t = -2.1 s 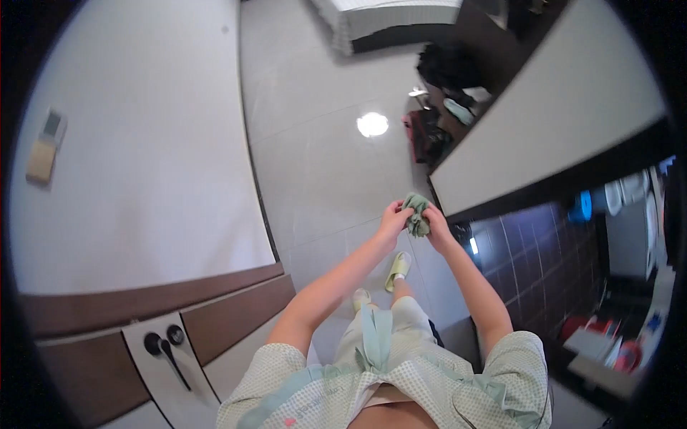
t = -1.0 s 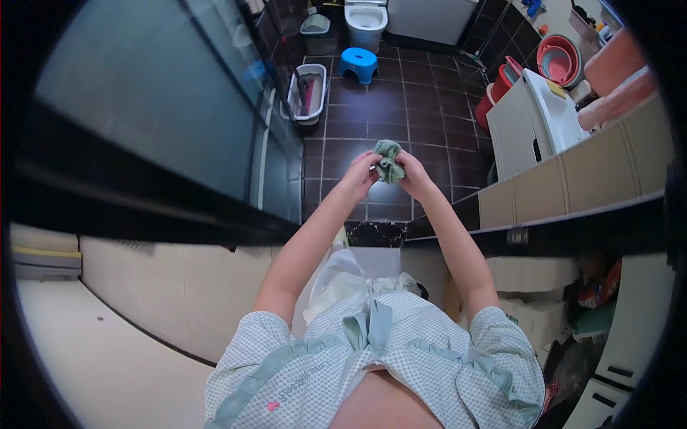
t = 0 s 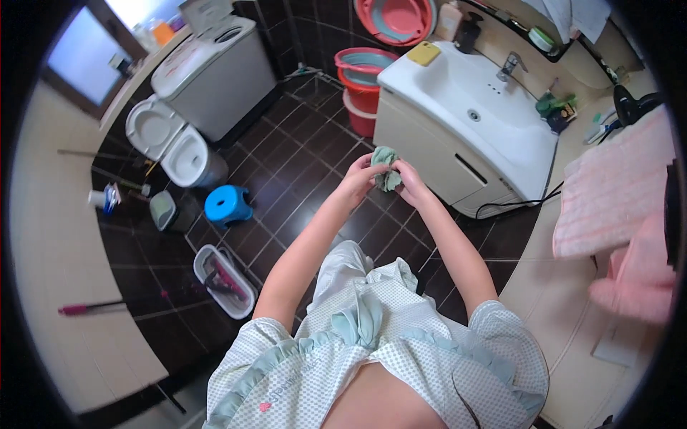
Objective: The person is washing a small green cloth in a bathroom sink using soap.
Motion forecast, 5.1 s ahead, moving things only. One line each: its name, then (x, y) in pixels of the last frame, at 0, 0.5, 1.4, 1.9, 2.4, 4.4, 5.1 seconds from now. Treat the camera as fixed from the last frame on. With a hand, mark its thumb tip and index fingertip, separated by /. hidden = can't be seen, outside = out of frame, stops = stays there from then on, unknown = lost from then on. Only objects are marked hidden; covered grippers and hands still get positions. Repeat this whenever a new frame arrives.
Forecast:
small green cloth: (385, 169) (457, 101) (477, 106) (479, 110) (455, 105) (503, 120) (533, 134)
left hand: (386, 168)/(383, 156) (449, 90)/(450, 89) (479, 98)/(477, 103) (486, 101)/(482, 109) (462, 99)/(456, 103) (481, 117)/(482, 123) (476, 130)/(474, 131)
right hand: (393, 167)/(384, 159) (468, 101)/(464, 98) (526, 76)/(517, 81) (522, 87)/(512, 92) (467, 123)/(468, 124) (499, 113)/(500, 121) (539, 131)/(537, 138)

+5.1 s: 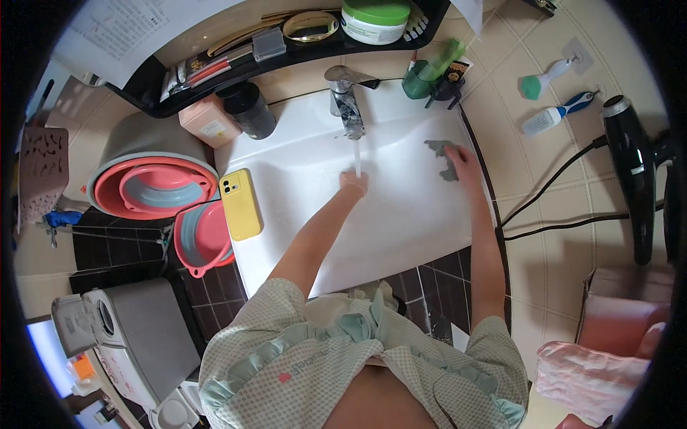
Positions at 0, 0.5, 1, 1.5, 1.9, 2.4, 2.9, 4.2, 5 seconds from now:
small green cloth: (443, 158) (409, 172) (360, 172) (352, 178) (357, 178) (357, 175) (353, 181) (397, 151) (430, 156)
left hand: (364, 184)/(362, 182) (379, 168)/(378, 165) (352, 163)/(360, 171) (342, 166)/(343, 176) (339, 170)/(335, 173) (340, 168)/(337, 167) (342, 169)/(335, 171) (336, 197)/(328, 208) (327, 162)/(337, 172)
right hand: (450, 151)/(449, 154) (405, 167)/(406, 171) (366, 160)/(370, 164) (363, 168)/(362, 173) (374, 166)/(375, 159) (367, 166)/(366, 165) (364, 166)/(367, 169) (411, 136)/(410, 135) (440, 138)/(432, 139)

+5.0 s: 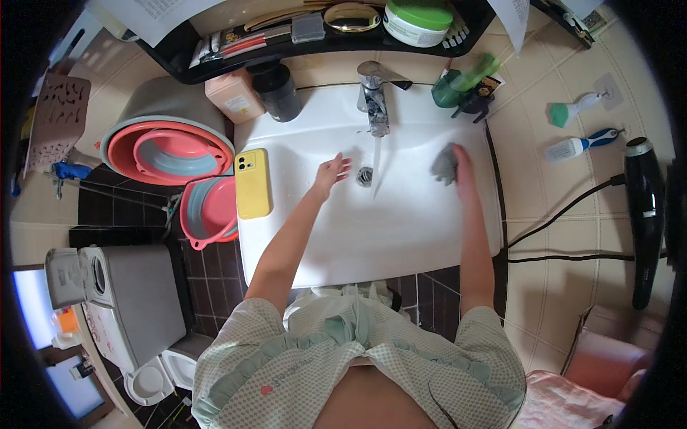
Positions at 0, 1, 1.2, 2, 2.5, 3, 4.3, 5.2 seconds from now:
small green cloth: (444, 164) (432, 151) (447, 170) (383, 178) (370, 185) (352, 181) (321, 179) (369, 174)
left hand: (340, 155)/(349, 167) (346, 172)/(344, 177) (376, 172)/(371, 177) (375, 162)/(373, 165) (361, 181)/(360, 177) (353, 180)/(353, 171) (331, 172)/(324, 162) (358, 165)/(357, 163)
right hand: (457, 147)/(448, 147) (442, 136)/(434, 135) (454, 150)/(447, 150) (384, 156)/(378, 158) (366, 172)/(369, 176) (369, 168)/(364, 171) (357, 174)/(359, 173) (385, 159)/(377, 160)

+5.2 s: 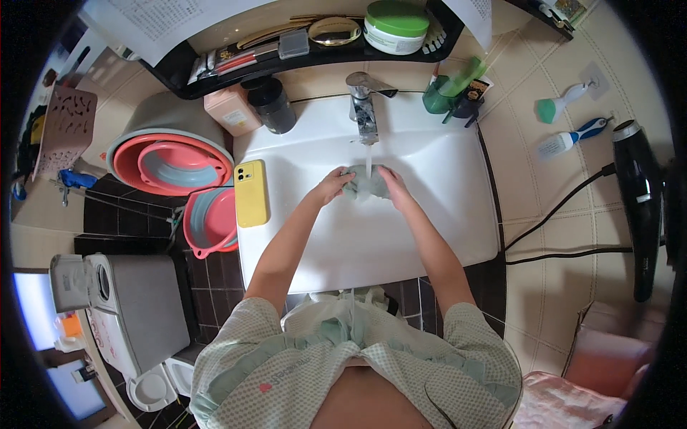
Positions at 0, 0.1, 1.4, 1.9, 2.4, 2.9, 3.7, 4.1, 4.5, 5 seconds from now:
small green cloth: (365, 182) (372, 185) (359, 180) (348, 175) (353, 177) (359, 177) (364, 183) (361, 190) (367, 184) (365, 181)
left hand: (355, 174)/(354, 172) (358, 172)/(359, 175) (357, 163)/(359, 168) (351, 167)/(348, 165) (346, 170)/(346, 164) (337, 170)/(336, 172) (359, 169)/(360, 179) (361, 169)/(364, 174) (351, 187)/(350, 179) (337, 179)/(339, 183)
right hand: (380, 167)/(373, 169) (386, 168)/(383, 171) (361, 185)/(363, 182) (361, 180)/(359, 182) (369, 174)/(367, 178) (380, 164)/(379, 159) (365, 172)/(365, 173) (364, 169)/(366, 175) (386, 169)/(388, 172) (388, 168)/(388, 170)

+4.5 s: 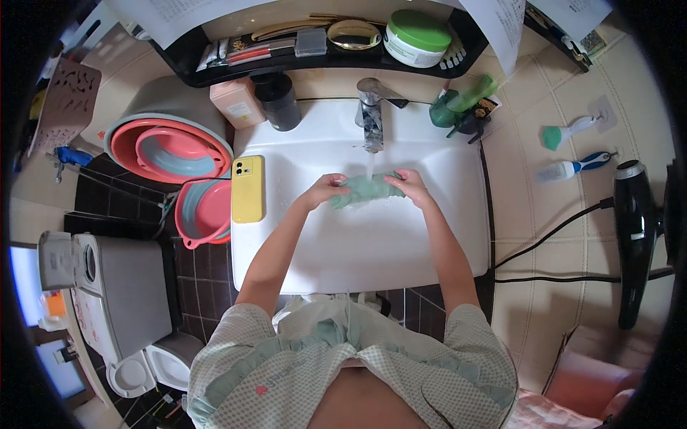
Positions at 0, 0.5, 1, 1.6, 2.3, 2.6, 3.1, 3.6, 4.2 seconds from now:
small green cloth: (366, 190) (364, 186) (385, 179) (424, 191) (345, 195) (343, 186) (355, 189) (361, 191) (361, 189)
left hand: (350, 191)/(350, 183) (337, 182)/(338, 186) (353, 179)/(352, 189) (386, 188)/(385, 189) (350, 174)/(356, 183) (335, 167)/(340, 176) (354, 183)/(350, 183) (367, 195)/(362, 195) (345, 177)/(349, 178)
right hand: (387, 176)/(388, 179) (389, 176)/(389, 177) (412, 162)/(407, 164) (431, 178)/(424, 175) (357, 176)/(352, 177) (351, 176)/(350, 179) (369, 174)/(376, 184) (374, 185)/(383, 169) (379, 189)/(383, 178)

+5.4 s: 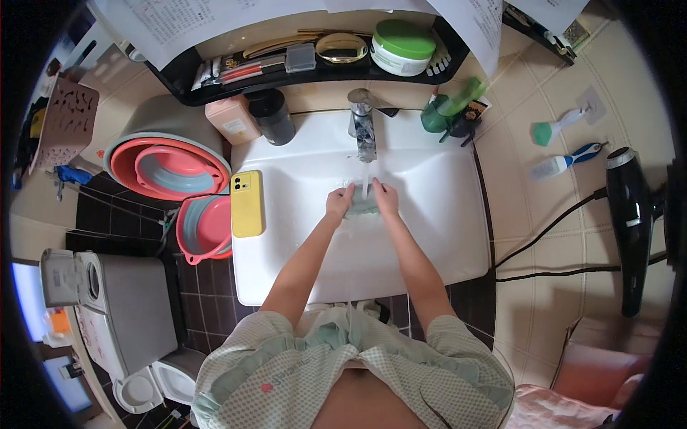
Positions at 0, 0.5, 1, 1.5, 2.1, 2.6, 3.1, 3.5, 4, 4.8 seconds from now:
small green cloth: (363, 199) (359, 208) (357, 192) (358, 203) (377, 217) (394, 202) (421, 177) (452, 151) (460, 174) hidden
pink soap in a mesh bag: hidden hidden hidden hidden hidden hidden hidden hidden (471, 150) (355, 213)
left hand: (349, 186)/(349, 193) (350, 186)/(372, 188) (351, 173)/(361, 186) (347, 189)/(357, 186) (366, 200)/(386, 205) (401, 186)/(401, 185) (432, 163)/(433, 155) (465, 139)/(466, 129) (460, 131)/(477, 155) (356, 227)/(354, 205)
right hand: (374, 180)/(373, 191) (366, 190)/(366, 188) (389, 127)/(389, 110) (356, 198)/(360, 181) (389, 193)/(380, 204) (433, 173)/(431, 170) (487, 100)/(488, 96) (491, 99)/(491, 99) (494, 175)/(497, 171) (361, 200)/(375, 204)

